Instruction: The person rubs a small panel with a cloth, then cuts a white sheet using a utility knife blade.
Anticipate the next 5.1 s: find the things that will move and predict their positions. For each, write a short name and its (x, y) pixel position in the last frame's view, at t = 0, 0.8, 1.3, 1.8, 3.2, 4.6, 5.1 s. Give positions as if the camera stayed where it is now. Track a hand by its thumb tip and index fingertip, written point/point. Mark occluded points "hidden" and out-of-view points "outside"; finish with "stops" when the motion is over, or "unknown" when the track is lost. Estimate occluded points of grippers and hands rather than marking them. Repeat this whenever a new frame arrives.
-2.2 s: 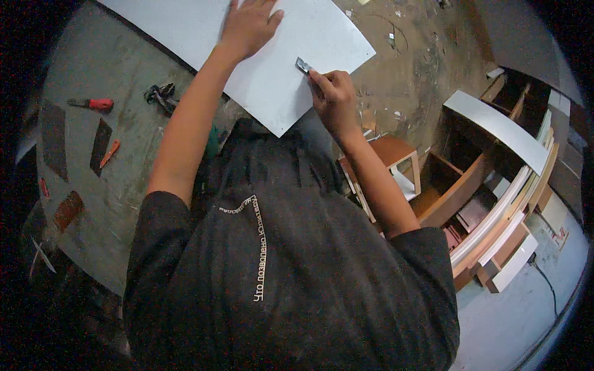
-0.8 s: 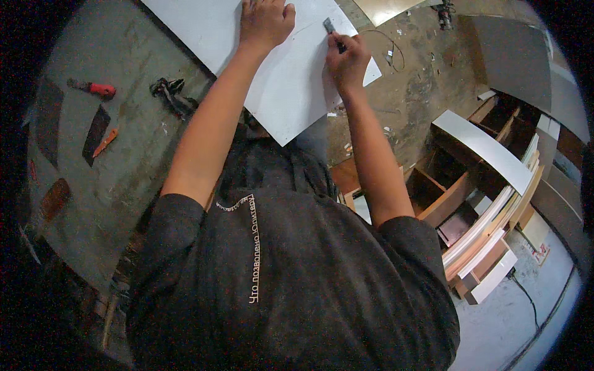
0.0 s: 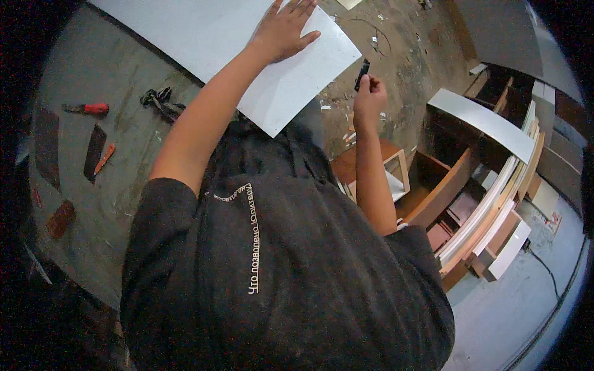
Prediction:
dark utility knife blade: (362, 74) (354, 48) (332, 38) (323, 49) (316, 54) (311, 63) (322, 19)
left hand: (316, 31)/(313, 1) (326, 63)/(334, 40) (326, 42)/(322, 37) (326, 54)/(322, 55) (316, 57)/(310, 65) (311, 73)/(308, 80) (305, 61)/(269, 66)
right hand: (364, 75)/(363, 76) (360, 53)/(361, 50) (338, 40)/(339, 37) (328, 40)/(328, 40) (317, 45)/(317, 34) (310, 56)/(309, 46) (331, 15)/(340, 24)

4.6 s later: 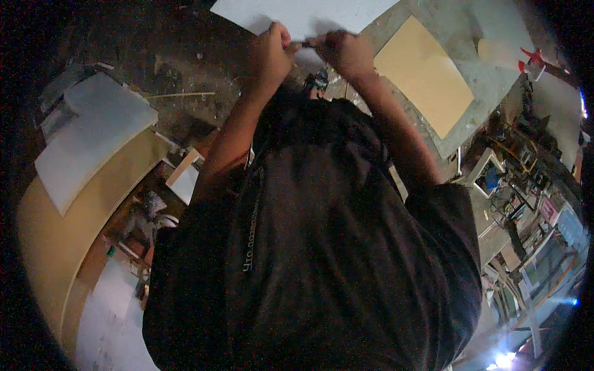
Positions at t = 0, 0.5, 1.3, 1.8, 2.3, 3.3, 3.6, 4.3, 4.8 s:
dark utility knife blade: (307, 44) (363, 49) (347, 44) (349, 45) (347, 40) (345, 14) (347, 14) (345, 13) (340, 11)
left hand: (296, 45)/(286, 40) (310, 40)/(298, 5) (323, 43)/(328, 8) (307, 38)/(315, 1) (304, 24)/outside (303, 22)/outside (305, 22)/outside (308, 23)/outside (302, 23)/outside
right hand: (314, 40)/(329, 44) (369, 57)/(362, 71) (347, 52)/(346, 60) (343, 55)/(347, 57) (343, 50)/(349, 56) (341, 22)/(350, 25) (346, 23)/(354, 27) (348, 26)/(357, 29) (349, 20)/(350, 20)

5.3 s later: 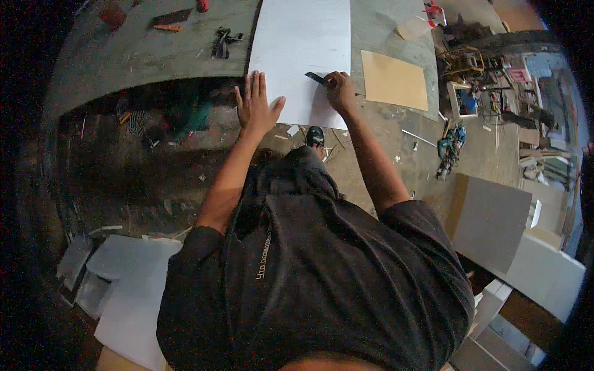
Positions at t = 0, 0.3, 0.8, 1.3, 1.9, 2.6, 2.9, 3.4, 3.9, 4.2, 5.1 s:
dark utility knife blade: (317, 79) (306, 80) (303, 79) (303, 78) (320, 77) (317, 111) (314, 117) (333, 83) (337, 69) (338, 63) (305, 106)
left hand: (284, 96)/(261, 71) (287, 96)/(263, 72) (288, 96)/(264, 70) (287, 97)/(262, 69) (288, 95)/(264, 70) (277, 94)/(263, 71) (278, 86)/(265, 64) (293, 93)/(283, 68) (294, 90)/(280, 65) (296, 88)/(281, 63) (232, 164)/(230, 161)
right hand: (327, 82)/(324, 79) (315, 83)/(318, 78) (306, 86)/(314, 87) (304, 85)/(313, 84) (322, 83)/(318, 75) (331, 112)/(322, 104) (329, 120)/(316, 113) (339, 86)/(335, 80) (340, 75)/(338, 72) (339, 66)/(339, 63) (312, 116)/(303, 105)

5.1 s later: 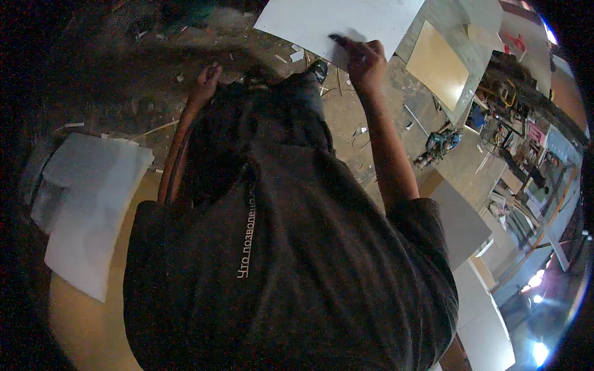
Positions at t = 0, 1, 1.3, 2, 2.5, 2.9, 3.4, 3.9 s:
dark utility knife blade: (339, 39) (316, 10) (284, 13) (273, 19) (369, 23) (354, 36) (340, 5) (369, 17)
left hand: (218, 69)/(218, 65) (222, 79)/(223, 71) (220, 82)/(220, 74) (218, 81)/(217, 73) (291, 17)/outside (340, 13)/outside outside outside
right hand: (340, 53)/(337, 37) (323, 20)/(320, 10) (298, 23)/(290, 9) (290, 25)/(279, 16) (367, 32)/(367, 23) (359, 46)/(358, 39) (344, 17)/(346, 10) (367, 24)/(370, 22)

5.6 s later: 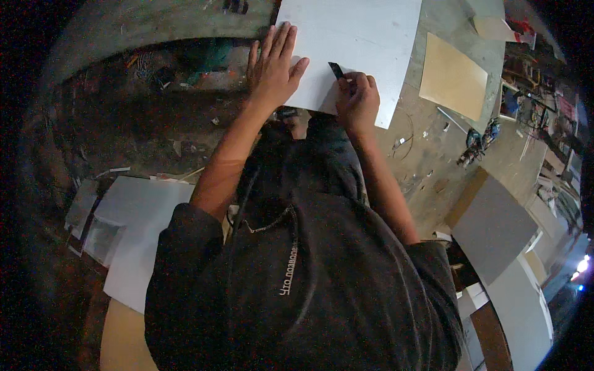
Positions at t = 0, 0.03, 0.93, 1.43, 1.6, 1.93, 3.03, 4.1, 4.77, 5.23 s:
dark utility knife blade: (338, 73) (339, 74) (304, 44) (301, 38) (297, 34) (301, 37) (372, 51) (391, 79) (398, 68) (396, 91)
left hand: (304, 59)/(295, 29) (304, 58)/(295, 27) (251, 31)/(239, 11) (257, 31)/(245, 10) (257, 30)/(244, 9) (260, 32)/(246, 9) (291, 35)/outside unknown
right hand: (344, 80)/(347, 76) (344, 81)/(348, 78) (302, 52)/(310, 61) (294, 42)/(304, 54) (291, 37)/(301, 48) (293, 40)/(302, 50) (364, 48)/(369, 62) (399, 73)/(396, 85) (397, 68)/(401, 73) (393, 81)/(395, 90)

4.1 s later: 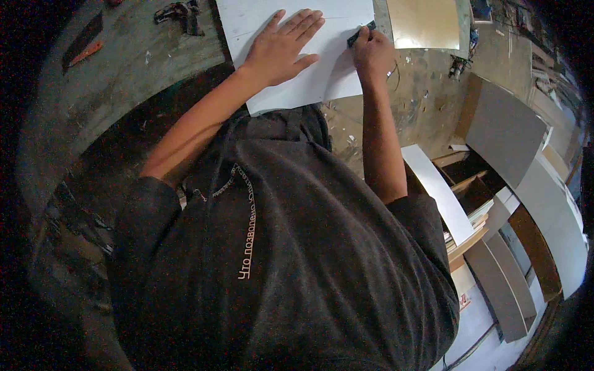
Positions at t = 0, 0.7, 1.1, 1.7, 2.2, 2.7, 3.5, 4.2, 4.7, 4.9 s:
dark utility knife blade: (360, 34) (363, 22) (369, 44) (372, 57) (329, 14) (260, 19) (252, 24) (254, 25) (283, 28) (262, 25)
right hand: (365, 27)/(367, 38) (362, 23)/(367, 25) (363, 36)/(367, 42) (374, 51)/(371, 58) (323, 16)/(332, 22) (254, 31)/(265, 31) (248, 35)/(258, 36) (249, 32)/(261, 36) (290, 32)/(293, 30) (276, 27)/(270, 24)

